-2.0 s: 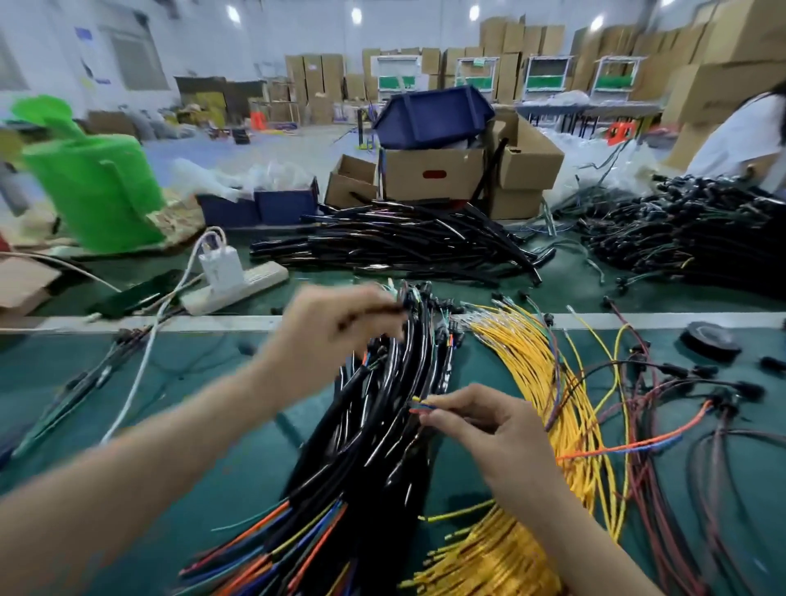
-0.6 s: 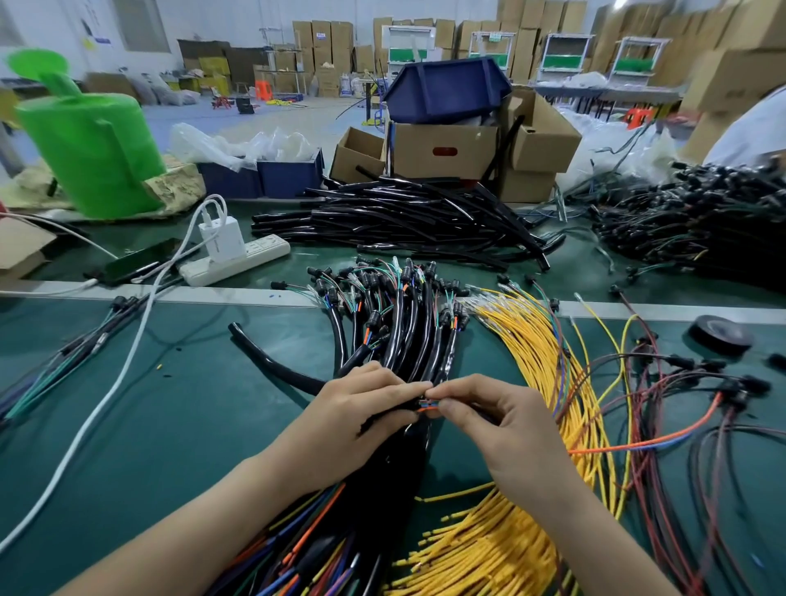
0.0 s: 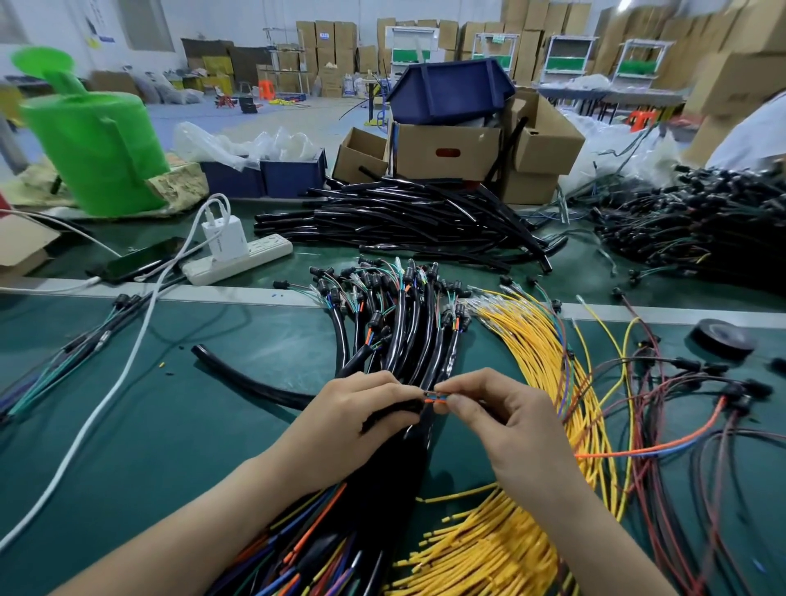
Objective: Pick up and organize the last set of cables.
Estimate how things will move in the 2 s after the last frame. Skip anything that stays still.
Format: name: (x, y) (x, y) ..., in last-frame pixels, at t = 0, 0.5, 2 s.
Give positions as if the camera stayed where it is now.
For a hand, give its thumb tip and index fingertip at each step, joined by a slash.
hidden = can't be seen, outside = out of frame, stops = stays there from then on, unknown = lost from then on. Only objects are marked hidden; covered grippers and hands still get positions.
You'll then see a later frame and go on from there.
black plastic sleeve: (295, 401) (291, 402) (329, 411)
multicolored wire bundle: (587, 456) (581, 448) (602, 448)
left hand: (419, 411)/(430, 393) (408, 399)/(424, 383) (463, 401)/(453, 431)
right hand: (444, 399)/(434, 394) (429, 411)/(422, 409) (467, 413)/(455, 402)

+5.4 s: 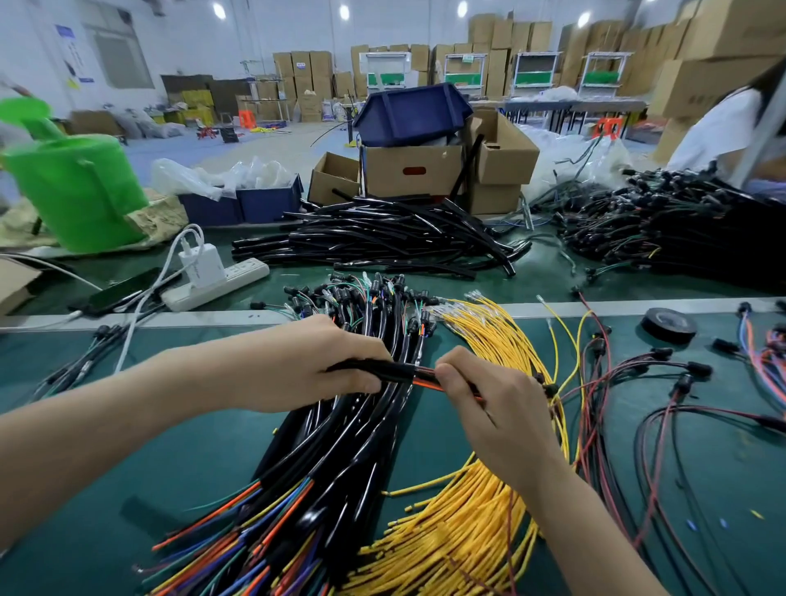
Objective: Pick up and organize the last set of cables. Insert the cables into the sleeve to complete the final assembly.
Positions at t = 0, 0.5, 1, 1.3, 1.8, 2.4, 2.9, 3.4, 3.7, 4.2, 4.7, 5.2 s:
black plastic sleeve: hidden hidden (416, 380) (414, 394) (391, 385) (325, 80) (343, 397) stops
multicolored wire bundle: (424, 377) (415, 392) (451, 387) (444, 401) (403, 383) (325, 80) (343, 397) stops
blue, green and purple wire bundle: (68, 372) (68, 372) (68, 372) (68, 372) (68, 372) (68, 372) (68, 372) (68, 372) outside outside outside (408, 397)
right hand: (442, 357)/(443, 383) (429, 362)/(433, 389) (407, 402)/(439, 360) (432, 404)/(452, 396) (507, 357)/(514, 366) (525, 351)/(594, 303) (518, 360)/(557, 317) (435, 405)/(448, 345) (427, 410)/(437, 370) (429, 398)/(455, 358) (426, 386)/(442, 359) (472, 353)/(452, 355)

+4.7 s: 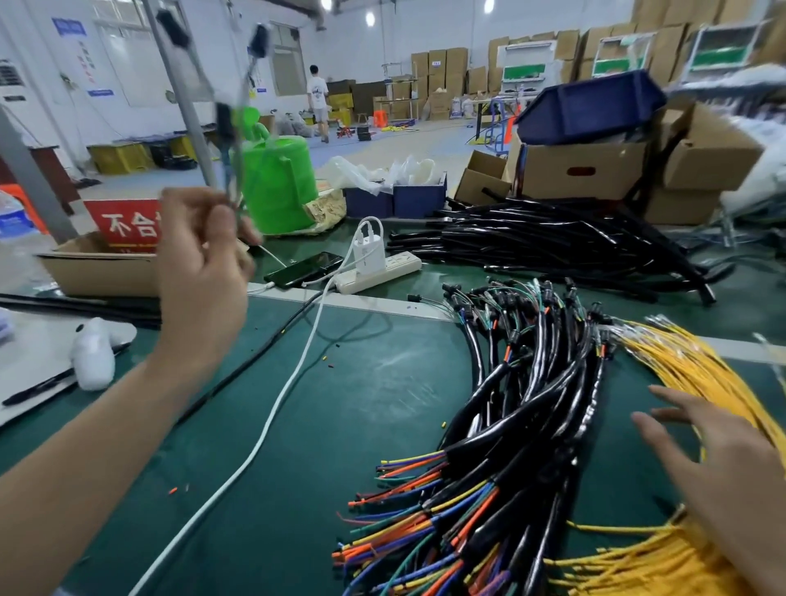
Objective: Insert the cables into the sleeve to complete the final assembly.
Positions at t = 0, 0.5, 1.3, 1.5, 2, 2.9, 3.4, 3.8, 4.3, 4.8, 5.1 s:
blue, green and purple wire bundle: (233, 203) (641, 433) (556, 441) (559, 360) (563, 376) (549, 384) (580, 379) (565, 370) (586, 368) (567, 369) (550, 371)
yellow wire: hidden hidden hidden hidden (689, 539) (587, 417) (658, 431) (659, 429) (672, 427) (661, 428) (612, 435)
red and black cable: hidden hidden hidden hidden hidden outside outside outside outside outside (575, 447)
left hand: (224, 203)/(230, 200) (616, 436)/(647, 419) (361, 459)/(364, 486) (398, 448)/(404, 475) (497, 431)/(521, 453) (482, 442)/(488, 465) (473, 455)/(471, 457) (476, 443)/(515, 446) (487, 457)/(489, 459) (489, 447)/(493, 464) (494, 443)/(488, 446)
right hand: (634, 421)/(648, 392) (721, 398)/(682, 393) (764, 342)/(758, 360) (723, 191)/(703, 204) (611, 526)/(617, 522) (553, 433)/(549, 419) outside outside outside outside (636, 365)/(633, 378)

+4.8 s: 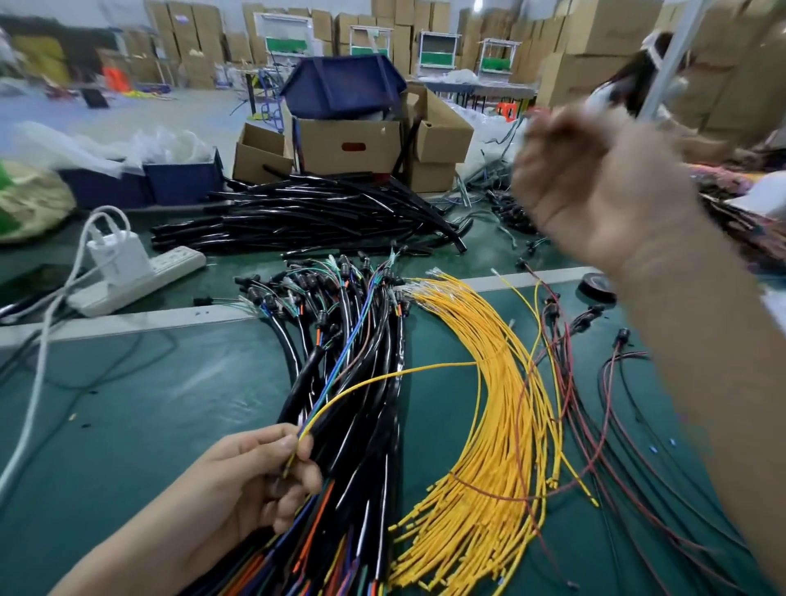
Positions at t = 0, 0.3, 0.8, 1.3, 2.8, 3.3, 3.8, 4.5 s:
blue, green and purple wire bundle: (348, 347) (339, 354) (343, 347) (338, 356) hidden hidden (365, 356) (344, 364)
yellow wire: (436, 366) (405, 387) (417, 375) (416, 380) hidden hidden (456, 381) (457, 388)
red and black cable: (522, 283) (379, 410) (414, 406) (447, 410) hidden hidden (440, 378) (446, 346)
orange and blue cable: (745, 357) (745, 357) (745, 357) (745, 357) hidden hidden (623, 183) (350, 313)
left hand: (301, 447)/(309, 462) (304, 441)/(301, 445) (303, 435)/(312, 449) (297, 442)/(321, 454) unknown
right hand: (528, 132)/(532, 141) (413, 317)/(413, 329) (432, 291)/(449, 264) (324, 451)/(303, 438) unknown

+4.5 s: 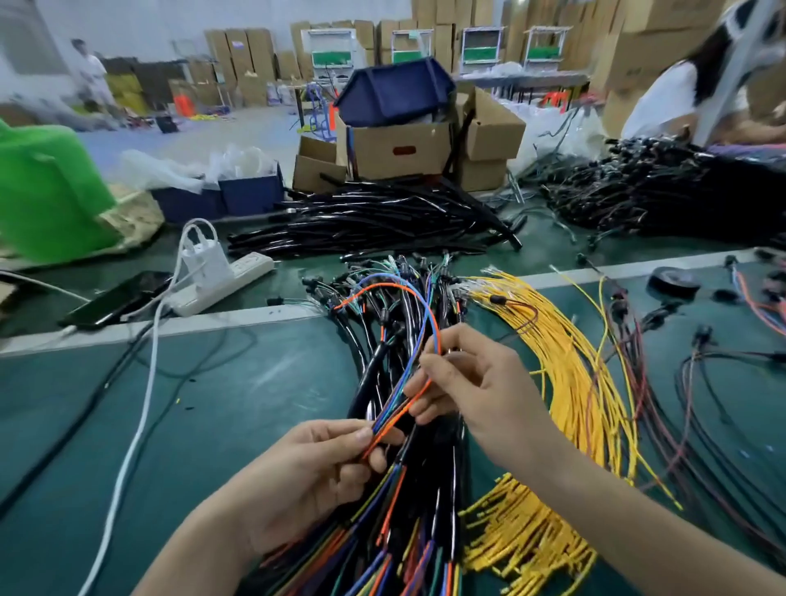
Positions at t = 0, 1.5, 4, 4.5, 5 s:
blue, green and purple wire bundle: (415, 350) (457, 318) (453, 288) (554, 356) (556, 366)
yellow wire: (528, 374) (530, 382) (466, 283) (560, 356) (565, 365)
red and black cable: (522, 329) (533, 345) (460, 285) hidden hidden
orange and blue cable: (424, 301) (452, 324) (430, 305) (545, 354) (562, 352)
left hand: (372, 439)/(402, 446) (342, 415)/(362, 397) (301, 318)/(297, 346) (376, 349)/(369, 379) (349, 225)/(360, 229)
right hand: (422, 358)/(423, 368) (393, 405)/(375, 379) (560, 253)/(562, 231) (395, 353)/(374, 331) (412, 356)/(398, 359)

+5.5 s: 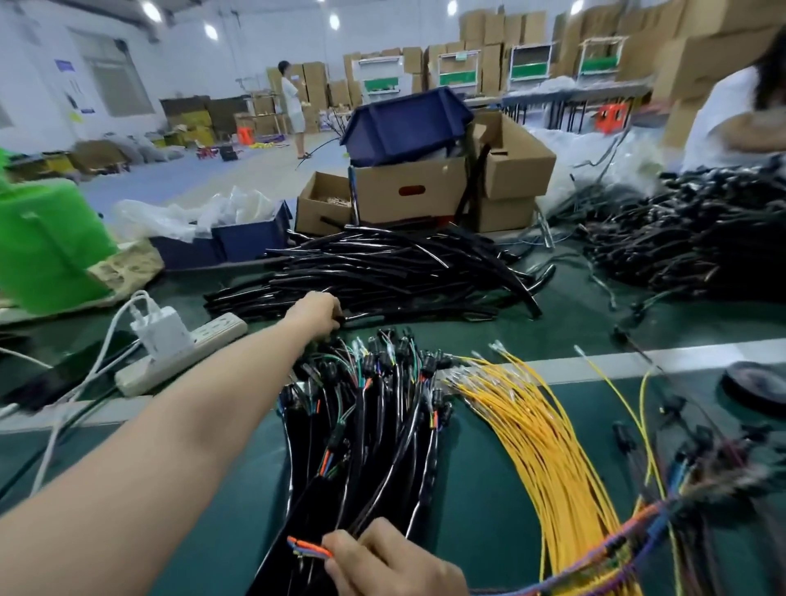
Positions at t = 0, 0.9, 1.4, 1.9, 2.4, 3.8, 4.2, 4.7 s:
blue, green and purple wire bundle: (577, 571) outside outside outside outside outside outside outside
yellow wire: (589, 578) outside outside hidden hidden hidden hidden hidden
orange and blue cable: (589, 559) outside outside outside outside outside outside outside
black plastic sleeve: (399, 315) (100, 407) outside outside outside outside outside (320, 587)
left hand: (337, 324)/(338, 312) (62, 164)/(42, 152) (329, 550)/(330, 517) (330, 583)/(333, 544) (331, 591)/(342, 555) outside/(372, 572) outside/(379, 584) outside
right hand: (328, 538)/(320, 564) (330, 563)/(317, 542) (373, 545)/(351, 516) (354, 594)/(334, 547) (345, 584)/(328, 577) outside (372, 595)/outside outside

